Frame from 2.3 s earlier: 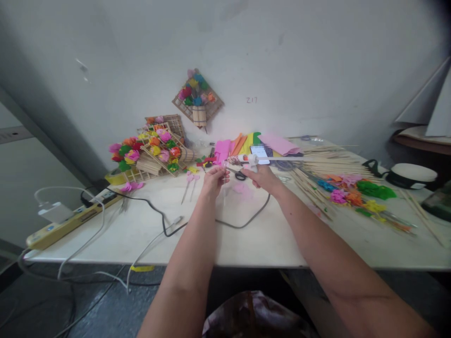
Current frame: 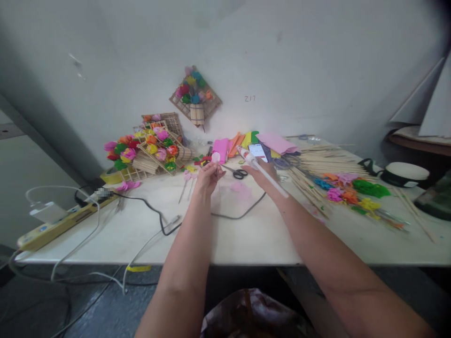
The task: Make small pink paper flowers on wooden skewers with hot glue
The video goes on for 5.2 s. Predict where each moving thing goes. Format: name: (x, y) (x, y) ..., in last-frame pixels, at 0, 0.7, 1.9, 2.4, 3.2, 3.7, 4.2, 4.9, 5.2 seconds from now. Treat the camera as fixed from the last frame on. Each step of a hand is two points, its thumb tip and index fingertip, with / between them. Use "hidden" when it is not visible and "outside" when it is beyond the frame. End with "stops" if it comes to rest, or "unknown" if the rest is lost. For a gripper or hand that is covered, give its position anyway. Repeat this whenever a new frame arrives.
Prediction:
pink paper flower on a skewer: (216, 160) (242, 177) (228, 161) (221, 162) (223, 162) (222, 162) (222, 162) (221, 159) (218, 158)
left hand: (220, 165)/(217, 167) (240, 183)/(239, 186) (230, 167)/(227, 168) (222, 167)/(221, 167) (226, 168)/(224, 167) (224, 167)/(222, 166) (225, 168)/(222, 166) (223, 166)/(221, 164) (222, 163)/(219, 162)
right hand: (243, 165)/(248, 164) (251, 163)/(252, 151) unknown

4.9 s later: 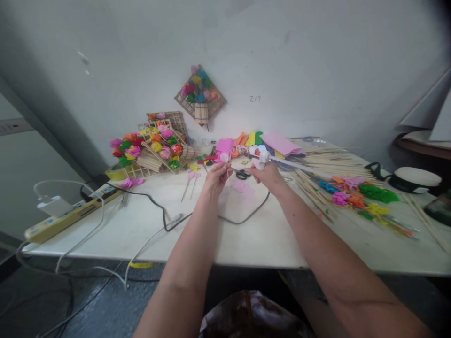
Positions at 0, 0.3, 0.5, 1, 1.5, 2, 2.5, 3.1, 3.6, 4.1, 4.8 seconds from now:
white hot glue gun: (261, 157) (252, 163) (249, 166) (247, 166) (245, 169) (246, 169) (247, 167) (248, 166) (264, 157) (257, 163) (261, 160)
pink paper flower on a skewer: (225, 159) (222, 157) (220, 156) (217, 157) (216, 158) (217, 158) (218, 158) (219, 158) (235, 163) stops
left hand: (227, 166)/(225, 163) (226, 163)/(223, 161) (225, 162)/(222, 161) (222, 162)/(218, 159) (223, 162)/(219, 161) (223, 163)/(220, 162) (224, 163)/(221, 162) (225, 163)/(222, 162) (236, 171)/(234, 168) stops
right hand: (244, 169)/(252, 170) (236, 176)/(243, 172) (233, 178)/(241, 174) (231, 179)/(240, 177) (233, 182)/(239, 177) (234, 181)/(239, 176) (235, 181)/(241, 175) (235, 179)/(241, 175) (248, 167)/(252, 163) (250, 170)/(251, 165) (249, 165)/(251, 163)

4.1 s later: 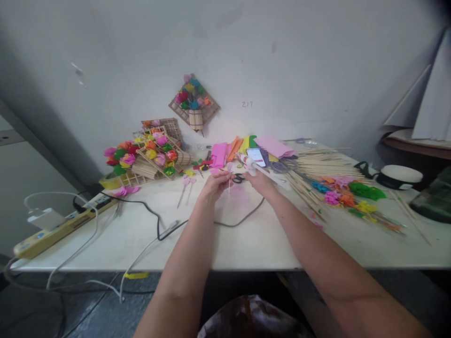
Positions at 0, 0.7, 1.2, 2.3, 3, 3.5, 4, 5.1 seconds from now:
white hot glue gun: (251, 167) (252, 165) (252, 165) (250, 167) (252, 164) (256, 161) (228, 174) (214, 189)
pink paper flower on a skewer: (229, 168) (229, 168) (223, 167) (223, 169) (223, 167) (221, 166) (188, 142) (214, 151)
left hand: (231, 176)/(229, 173) (229, 175)/(227, 172) (225, 173)/(223, 171) (225, 173)/(223, 171) (224, 174)/(223, 172) (223, 174)/(219, 173) (192, 150)/(190, 146) (220, 156)/(219, 152)
right hand: (244, 174)/(245, 169) (243, 170)/(245, 167) (245, 169)/(247, 177) (241, 173)/(251, 180) (244, 170)/(252, 178) (248, 164)/(251, 172) (234, 179)/(233, 171) (240, 183)/(240, 184)

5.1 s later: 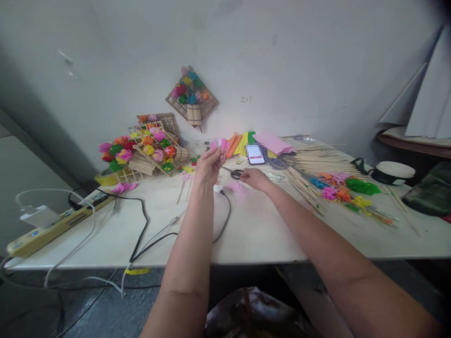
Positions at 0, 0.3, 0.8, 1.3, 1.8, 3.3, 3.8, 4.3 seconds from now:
pink paper flower on a skewer: (214, 146) (227, 155) (228, 160) (227, 163) (228, 164) (246, 169) stops
pink paper petal: (237, 188) (237, 188) (239, 184) (241, 179) (244, 167) (248, 166) stops
left hand: (220, 151)/(219, 147) (230, 163)/(228, 160) (230, 167)/(228, 164) (227, 170)/(227, 167) (229, 170)/(229, 167) (241, 175)/(244, 173) stops
right hand: (240, 179)/(239, 180) (232, 186)/(238, 185) (237, 178)/(240, 179) (241, 176)/(242, 175) (245, 168)/(246, 167) (250, 165)/(249, 161) stops

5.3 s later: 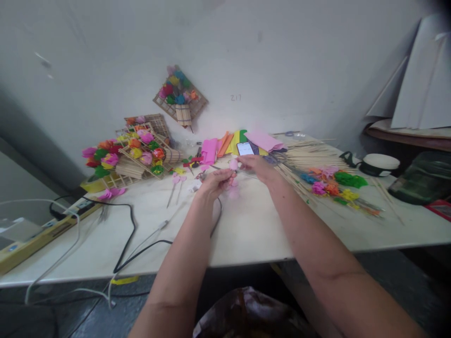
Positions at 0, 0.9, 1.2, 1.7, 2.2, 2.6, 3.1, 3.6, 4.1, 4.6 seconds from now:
left hand: (231, 175)/(232, 171) (234, 174)/(234, 173) (236, 172)/(236, 173) (235, 173)/(234, 175) (235, 171)/(235, 173) (237, 170)/(235, 172) (241, 172)/(238, 176) stops
right hand: (238, 158)/(236, 161) (228, 165)/(233, 167) (229, 163)/(235, 166) (231, 161)/(235, 165) (239, 152)/(232, 162) (233, 157)/(235, 168) (236, 156)/(238, 166) (232, 163)/(236, 164) stops

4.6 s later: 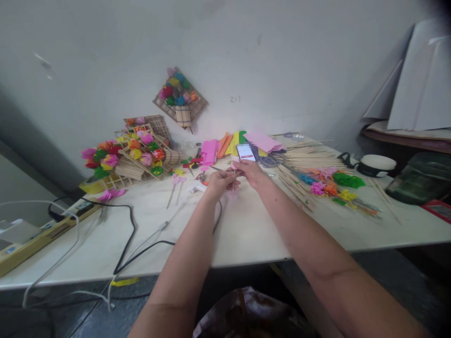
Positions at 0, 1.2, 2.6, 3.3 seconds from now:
pink paper flower on a skewer: (233, 167) (233, 162) (231, 161) (227, 154)
left hand: (240, 175)/(237, 179) (237, 173)/(236, 178) (233, 172)/(232, 176) (230, 172)/(229, 174)

